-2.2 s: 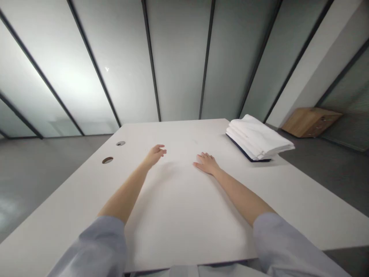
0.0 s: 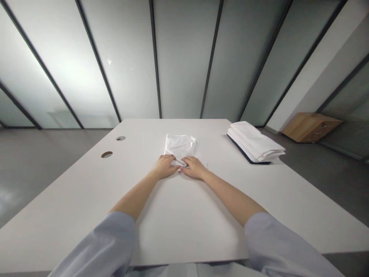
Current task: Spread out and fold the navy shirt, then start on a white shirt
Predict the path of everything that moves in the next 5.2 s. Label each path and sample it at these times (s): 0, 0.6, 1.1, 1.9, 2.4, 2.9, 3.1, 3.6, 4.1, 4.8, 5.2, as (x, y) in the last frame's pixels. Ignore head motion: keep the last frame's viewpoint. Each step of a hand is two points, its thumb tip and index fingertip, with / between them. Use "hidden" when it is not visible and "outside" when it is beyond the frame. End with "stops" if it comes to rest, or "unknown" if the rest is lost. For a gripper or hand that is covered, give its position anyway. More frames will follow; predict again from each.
white shirt: (180, 149) (177, 153) (174, 151) (187, 162) (186, 159) (183, 163) (181, 160) (183, 158) (182, 161) (103, 158) (103, 157)
left hand: (179, 166)/(177, 160) (163, 150)/(165, 157) (146, 150)/(142, 147) (175, 167)/(170, 157) (172, 165)/(179, 150) (169, 160)/(171, 155) (153, 151)/(154, 150) (161, 152)/(157, 157) (176, 169)/(178, 158) (122, 152)/(117, 145) (173, 165)/(175, 160)
right hand: (181, 169)/(180, 161) (187, 163)/(186, 158) (198, 157)/(201, 157) (202, 155)/(204, 154) (178, 168)/(177, 169) (193, 156)/(190, 158) (197, 155)/(197, 157) (204, 151)/(210, 149) (179, 161)/(178, 167) (201, 151)/(199, 156) (205, 148)/(202, 153)

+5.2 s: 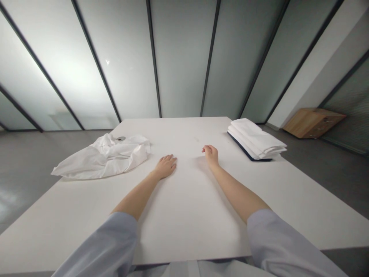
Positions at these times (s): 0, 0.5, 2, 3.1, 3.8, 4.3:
white shirt: (256, 135) (256, 135) (187, 151) (171, 151) (185, 156) (182, 160)
left hand: (174, 164)/(176, 159) (172, 164)/(173, 159) (183, 169)/(178, 162) (140, 148)/(143, 147) (175, 163)/(173, 159) (174, 161)/(178, 151)
right hand: (205, 147)/(203, 151) (256, 136)/(255, 134) (186, 165)/(184, 161) (190, 164)/(192, 160) (213, 156)/(216, 155) (186, 183)/(184, 186)

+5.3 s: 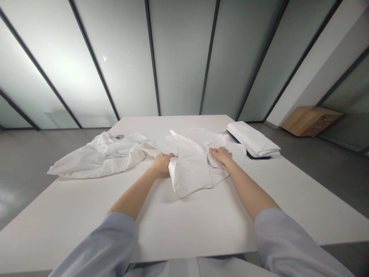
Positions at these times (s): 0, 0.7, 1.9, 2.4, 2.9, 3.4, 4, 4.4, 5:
white shirt: (192, 162) (183, 166) (127, 150) stops
white shirt: (254, 138) (254, 138) (254, 138) (254, 138) (254, 138) (222, 142) (189, 147) (184, 146) (183, 151)
left hand: (173, 168)/(173, 157) (175, 165)/(177, 161) (118, 147)/(116, 143) (177, 161)/(177, 155) (176, 161)/(176, 156) (176, 161)/(176, 156) (179, 160)/(178, 149) (176, 161)/(179, 157) (172, 150)/(173, 156)
right hand: (210, 148)/(212, 151) (192, 153)/(191, 160) (200, 151)/(199, 156) (202, 152)/(201, 155) (255, 137)/(252, 135) unknown

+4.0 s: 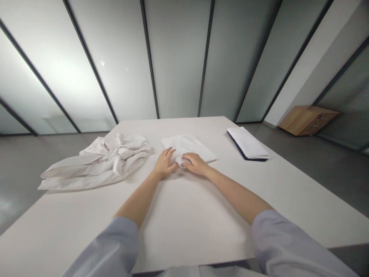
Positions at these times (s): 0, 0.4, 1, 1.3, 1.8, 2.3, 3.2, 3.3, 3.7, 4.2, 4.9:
white shirt: (187, 150) (182, 149) (181, 155) (175, 149) (185, 157) (182, 157) (193, 160) (195, 158) (196, 163) (189, 168) (141, 163)
left hand: (177, 164)/(177, 152) (174, 165)/(177, 160) (171, 153)/(171, 159) (151, 147)/(153, 146) (174, 162)/(173, 155) (176, 162)/(170, 145) (169, 158)/(171, 156) (169, 160)/(170, 158) (183, 170)/(182, 158) (181, 165)/(181, 165) unknown
right hand: (181, 166)/(180, 160) (197, 155)/(198, 151) (195, 154)/(196, 159) (189, 164)/(189, 158) (212, 153)/(215, 151) (192, 158)/(190, 159) (204, 154)/(208, 152) (210, 151)/(217, 151) (202, 154)/(202, 152) (200, 152)/(197, 156) (209, 152)/(208, 156)

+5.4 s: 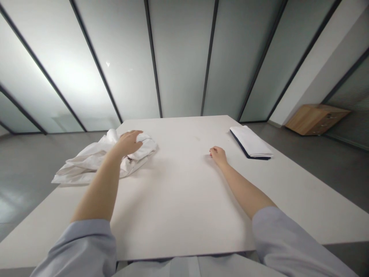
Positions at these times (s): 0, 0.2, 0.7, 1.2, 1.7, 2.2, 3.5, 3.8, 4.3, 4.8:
white shirt: (251, 141) (251, 141) (251, 141) (249, 138) (246, 136) (189, 151) (180, 150) (188, 150) (194, 153) (190, 152)
left hand: (147, 142)/(149, 132) (172, 155)/(176, 148) (176, 163)/(177, 159) (176, 164)/(177, 159) (176, 163)/(177, 160) (178, 165)/(179, 154) (156, 150)/(158, 150) (164, 153)/(162, 143) (181, 165)/(181, 159) (181, 166)/(178, 149)
right hand: (211, 150)/(210, 154) (212, 150)/(211, 153) (234, 148)/(233, 147) (254, 149)/(264, 146) (255, 140)/(256, 136) (186, 165)/(185, 156) (196, 160)/(195, 154) (209, 153)/(212, 153) (215, 153)/(219, 149) (196, 157)/(192, 157)

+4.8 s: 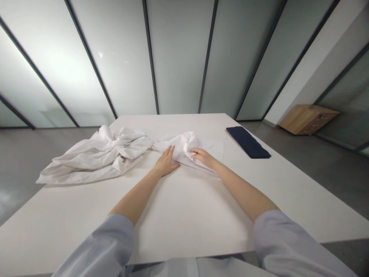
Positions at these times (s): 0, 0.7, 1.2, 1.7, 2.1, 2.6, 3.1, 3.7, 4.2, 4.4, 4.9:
white shirt: (187, 151) (190, 163) (192, 154) (191, 162) (187, 162) (129, 116) (109, 148) stops
navy shirt: (248, 142) (248, 142) (248, 142) (248, 142) (248, 142) (248, 142) (248, 142) (248, 142) (248, 142) (241, 140) (215, 141)
left hand: (178, 165)/(175, 147) (183, 170)/(185, 167) (172, 159)/(173, 153) (184, 174)/(184, 153) (179, 164)/(180, 157) (123, 123)/(116, 110) unknown
right hand: (193, 156)/(190, 156) (195, 158)/(193, 150) (210, 151)/(210, 148) (193, 153)/(191, 158) (196, 148)/(193, 156) (205, 145)/(203, 150) (204, 146)/(202, 152) (203, 147)/(202, 152) (243, 143)/(243, 141) (244, 150)/(250, 146) (207, 155)/(211, 150)

